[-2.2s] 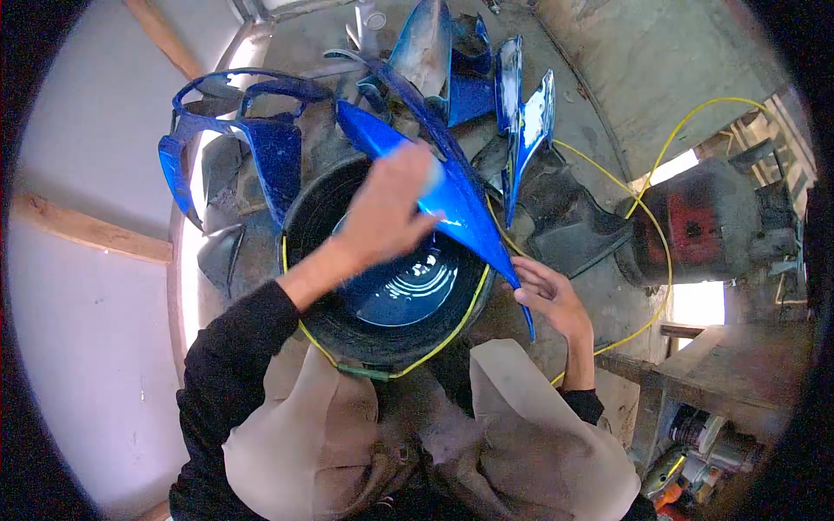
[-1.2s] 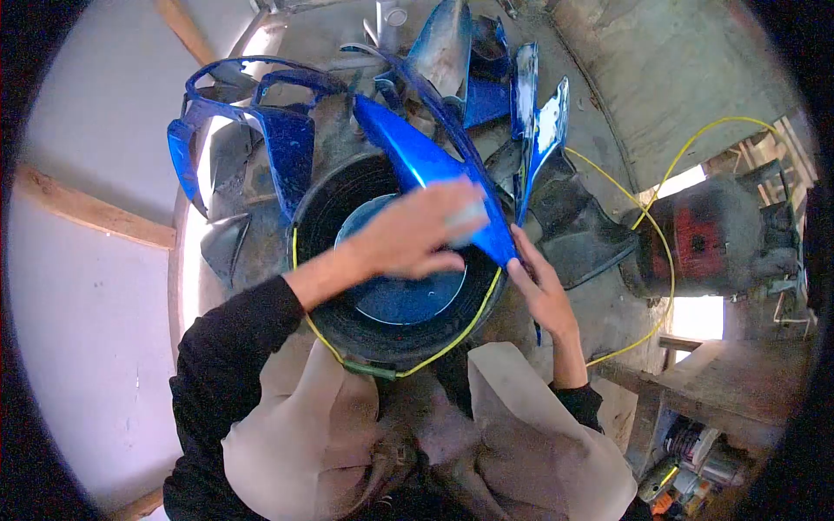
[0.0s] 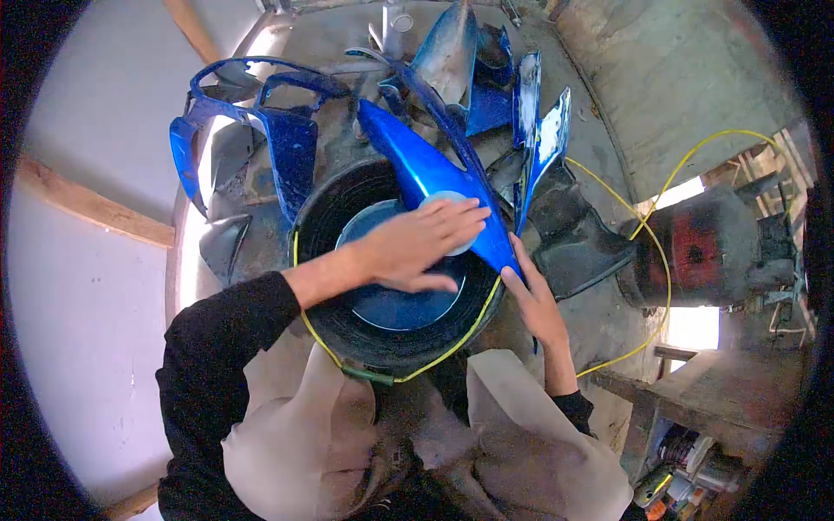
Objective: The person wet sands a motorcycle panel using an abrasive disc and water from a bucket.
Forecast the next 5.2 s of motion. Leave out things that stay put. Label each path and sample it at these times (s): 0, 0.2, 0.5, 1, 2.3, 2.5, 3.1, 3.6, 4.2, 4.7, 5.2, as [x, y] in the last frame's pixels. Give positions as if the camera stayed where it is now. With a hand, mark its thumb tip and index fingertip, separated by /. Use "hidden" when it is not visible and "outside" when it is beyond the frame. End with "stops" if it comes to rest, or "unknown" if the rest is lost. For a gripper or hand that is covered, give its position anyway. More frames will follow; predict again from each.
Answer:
light blue abrasive disc: [448, 221] [375, 124] [448, 197] [430, 173] [469, 239] [400, 151] [490, 270] [497, 246] [475, 210] [491, 272] [487, 241]
glossy blue tapered motorcycle panel: [442, 193] [442, 193] [443, 193] [444, 193] [442, 195] [444, 193] [447, 199] [455, 204] stops
left hand: [456, 288]/[483, 220] [408, 151]/[397, 98] [451, 258]/[469, 197] [450, 232]/[463, 168] [478, 295]/[500, 234] [438, 184]/[430, 131] [498, 331]/[526, 270] [499, 299]/[523, 240] [491, 269]/[508, 205] [493, 318]/[524, 258] [492, 289]/[514, 232]

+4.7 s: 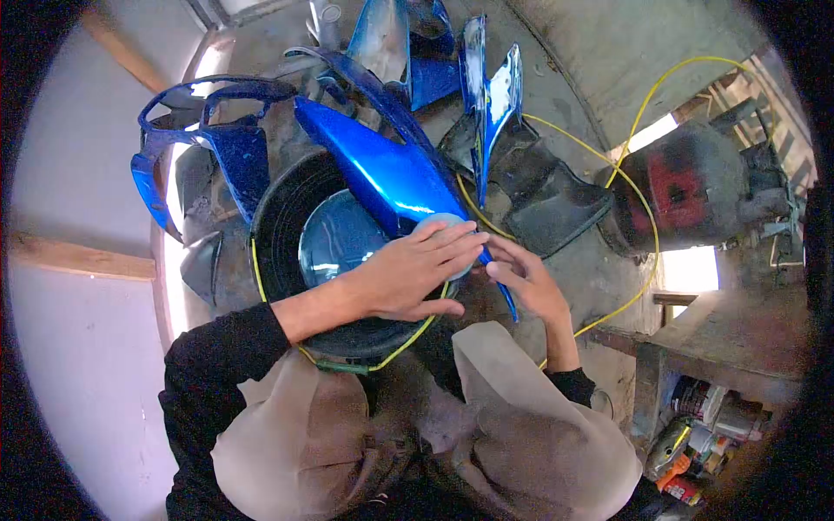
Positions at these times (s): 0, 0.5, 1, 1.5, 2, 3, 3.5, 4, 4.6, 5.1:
light blue abrasive disc: [444, 244] [434, 212] [392, 160] [367, 139] [388, 159] [433, 211] [369, 152] [366, 153] [417, 224] [421, 233]
left hand: [456, 291]/[477, 223] [448, 261]/[462, 197] [424, 201]/[419, 139] [401, 177]/[388, 119] [424, 213]/[414, 140] [451, 273]/[459, 197] [403, 188]/[398, 124] [401, 193]/[391, 130] [440, 282]/[453, 217] [440, 302]/[455, 227]
right hand: [486, 262]/[482, 231] [488, 263]/[483, 232] [488, 265]/[483, 235] [487, 263]/[483, 232] [488, 263]/[482, 232] [487, 263]/[482, 230] [488, 268]/[484, 237] [470, 248]/[475, 215] [470, 241]/[470, 224] [472, 241]/[472, 226]

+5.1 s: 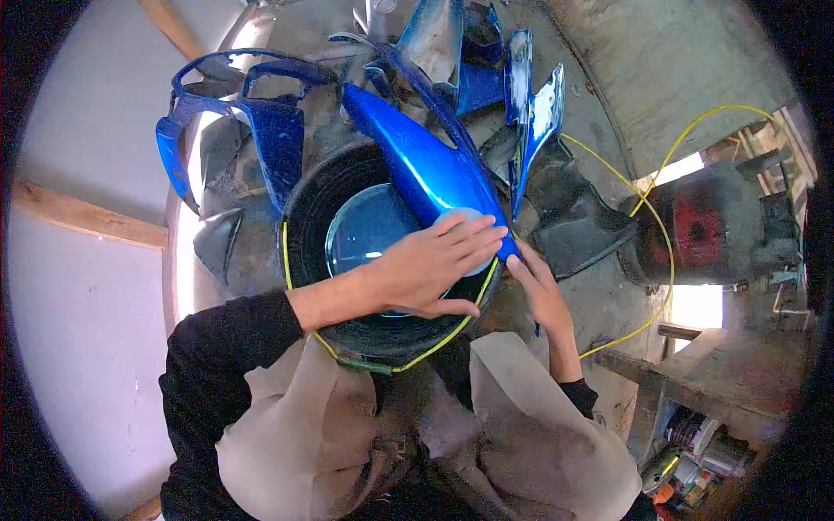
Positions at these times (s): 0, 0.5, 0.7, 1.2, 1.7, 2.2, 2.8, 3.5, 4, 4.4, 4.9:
light blue abrasive disc: [467, 240] [462, 218] [401, 131] [424, 156] [457, 194] [458, 198] [421, 147] [465, 228] [452, 194] [434, 158] [466, 208]
left hand: [475, 310]/[500, 239] [477, 278]/[491, 207] [428, 168]/[427, 114] [444, 205]/[452, 144] [474, 250]/[484, 183] [470, 249]/[487, 185] [455, 192]/[455, 134] [476, 276]/[490, 209] [475, 247]/[479, 171] [466, 207]/[456, 130] [488, 275]/[498, 194]

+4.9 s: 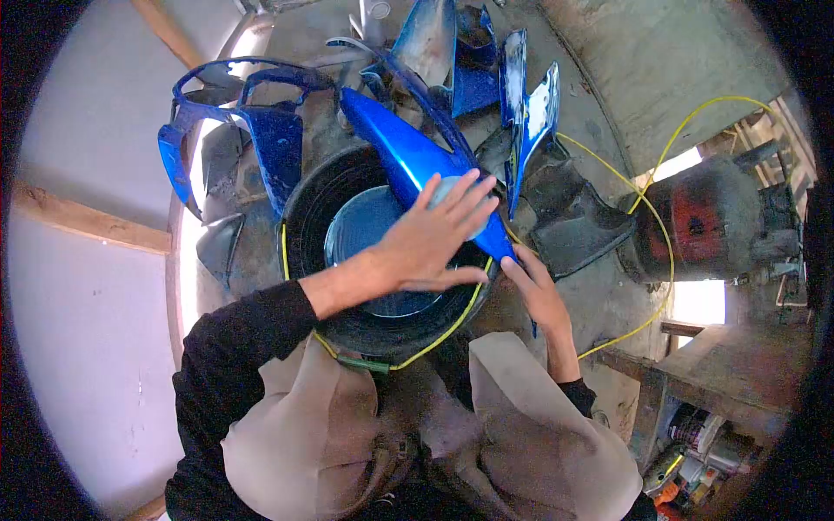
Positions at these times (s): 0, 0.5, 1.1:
light blue abrasive disc: [459, 207] [440, 171] [446, 183]
left hand: [482, 272]/[491, 193] [476, 227]/[465, 147] [477, 238]/[473, 163]

